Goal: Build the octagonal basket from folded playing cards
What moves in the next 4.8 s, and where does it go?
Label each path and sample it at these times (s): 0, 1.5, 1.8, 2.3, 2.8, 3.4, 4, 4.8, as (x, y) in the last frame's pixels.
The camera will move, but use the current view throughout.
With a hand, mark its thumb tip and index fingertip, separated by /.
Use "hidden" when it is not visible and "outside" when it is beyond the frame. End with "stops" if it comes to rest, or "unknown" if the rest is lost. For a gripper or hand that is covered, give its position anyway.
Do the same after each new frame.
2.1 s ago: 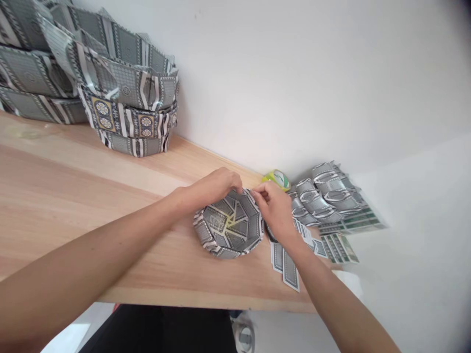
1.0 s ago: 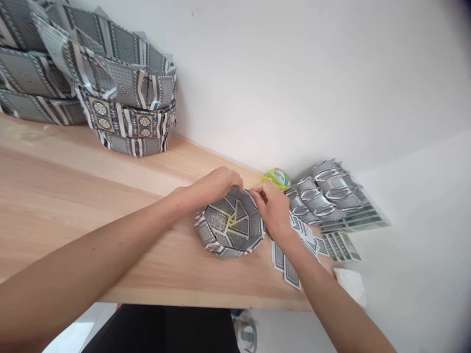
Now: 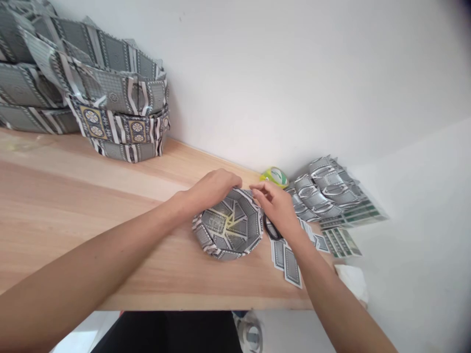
two of hearts playing card: hidden (261, 186) (258, 192) (259, 192) (279, 220) (291, 268) (268, 268) (252, 284)
left hand: (232, 188)/(238, 193) (238, 184)/(244, 186) (256, 178)/(257, 183) (260, 189)/(263, 176) (265, 215)/(282, 214) (273, 268)/(297, 288) (261, 267)/(263, 252) (251, 294)/(252, 270)
right hand: (254, 190)/(249, 189) (268, 184)/(267, 187) (273, 194)/(265, 192) (262, 195)/(258, 184) (284, 232)/(274, 207) (293, 276)/(293, 270) (283, 289)/(279, 252) (263, 283)/(256, 273)

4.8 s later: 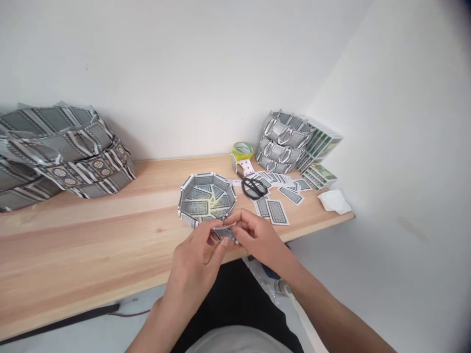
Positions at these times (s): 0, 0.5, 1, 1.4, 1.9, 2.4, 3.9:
two of hearts playing card: (224, 233) (218, 239) (212, 248) (212, 255) (219, 260) (222, 261) (237, 283)
left hand: (222, 239)/(220, 224) (211, 239)/(210, 233) (215, 249)/(210, 239) (218, 259)/(213, 245) (217, 259)/(212, 242) (218, 258)/(213, 244) (237, 280)/(228, 247)
right hand: (232, 230)/(226, 226) (233, 237)/(226, 239) (227, 252)/(220, 253) (225, 263)/(225, 264) (232, 255)/(220, 275) (234, 256)/(222, 278) (237, 259)/(238, 271)

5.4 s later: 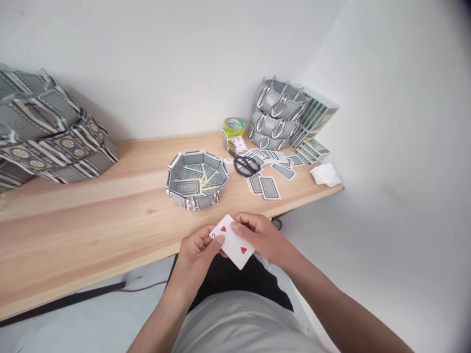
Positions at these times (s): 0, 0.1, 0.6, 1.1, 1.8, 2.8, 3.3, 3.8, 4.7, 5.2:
two of hearts playing card: (233, 241) (233, 241) (230, 227) (215, 199) (216, 205) (210, 201) (212, 207) (216, 212) stops
black scissors: (245, 164) (245, 164) (245, 164) (239, 163) (246, 162) (255, 210) (261, 244) (254, 248) stops
left hand: (227, 235)/(228, 235) (228, 235)/(229, 235) (231, 226)/(229, 226) (216, 201)/(215, 201) (214, 204)/(213, 203) (211, 198)/(210, 199) (212, 205)/(212, 205) (216, 212)/(216, 210) stops
right hand: (231, 225)/(239, 237) (232, 222)/(238, 235) (245, 185)/(242, 190) (245, 164)/(242, 158) (252, 170)/(250, 163) (250, 221)/(253, 218) (253, 253)/(248, 253) (240, 253)/(242, 257) (241, 248)/(244, 259) (240, 255)/(244, 260)

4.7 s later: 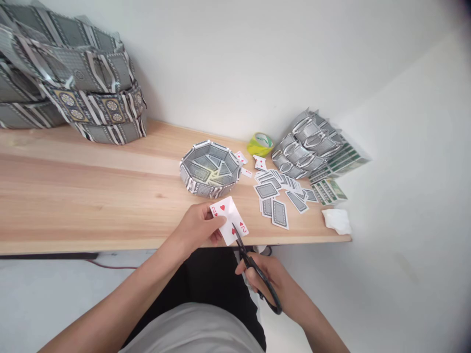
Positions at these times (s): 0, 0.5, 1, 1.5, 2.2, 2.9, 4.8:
left hand: (226, 222)/(227, 220) (227, 222)/(228, 218) (227, 222)/(229, 219) (229, 223)/(230, 217) (228, 222)/(228, 221) (233, 228)/(228, 233) (235, 223)/(232, 233)

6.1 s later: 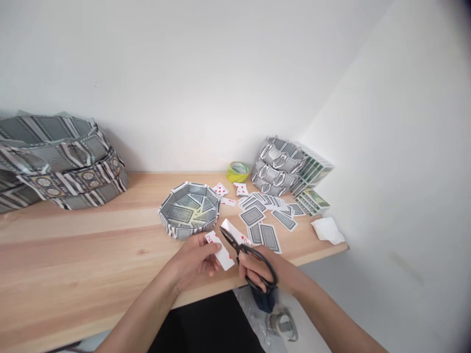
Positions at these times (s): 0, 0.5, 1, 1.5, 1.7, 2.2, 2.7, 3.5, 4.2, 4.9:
two of hearts playing card: (220, 251) (204, 241) (183, 231) (195, 241) (196, 243) (194, 254) (193, 266) (188, 263) stops
black scissors: (248, 256) (242, 255) (252, 236) (264, 236) stops
half playing card strip: (235, 232) (235, 230) (225, 231) stops
left hand: (227, 244)/(224, 250) (210, 233)/(204, 241) (189, 226)/(188, 225) (198, 235)/(195, 238) (198, 237)/(194, 241) (184, 258)/(189, 255) (185, 272)/(195, 271) (177, 260)/(183, 271) (171, 266)/(178, 272) (178, 270)/(182, 273)
right hand: (239, 257)/(244, 281) (242, 243)/(232, 275) (243, 234)/(252, 245) (236, 242)/(234, 224) (207, 254)/(202, 245) (205, 253)/(202, 260) (196, 268)/(195, 274) (197, 263)/(199, 268) (197, 251)/(203, 256) (197, 262)/(203, 269)

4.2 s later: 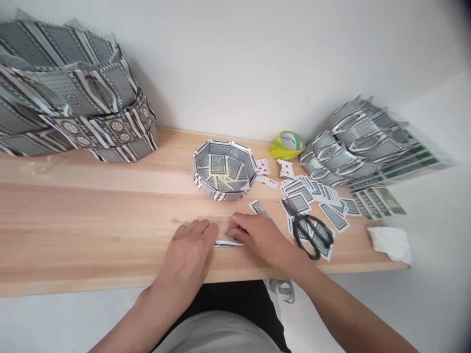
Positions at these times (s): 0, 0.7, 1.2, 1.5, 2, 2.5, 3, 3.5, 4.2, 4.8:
two of hearts playing card: (227, 242) (225, 244) (226, 242) (227, 243) (229, 238) (228, 246) (229, 245) (229, 243) (221, 244) (214, 245)
left hand: (205, 242)/(212, 250) (212, 248)/(215, 251) (215, 246)/(220, 253) (215, 240)/(219, 250) (216, 237)/(220, 243) (218, 239)/(215, 252) (223, 244)/(220, 250) (222, 237)/(221, 246) (219, 239)/(220, 244) (205, 246)/(209, 244)
right hand: (231, 231)/(237, 238) (233, 244)/(237, 252) (235, 243)/(234, 249) (234, 241)/(233, 248) (237, 242)/(230, 236) (236, 251)/(231, 249) (236, 246)/(232, 252) (236, 240)/(234, 245) (230, 276)/(224, 245) (232, 274)/(225, 246)

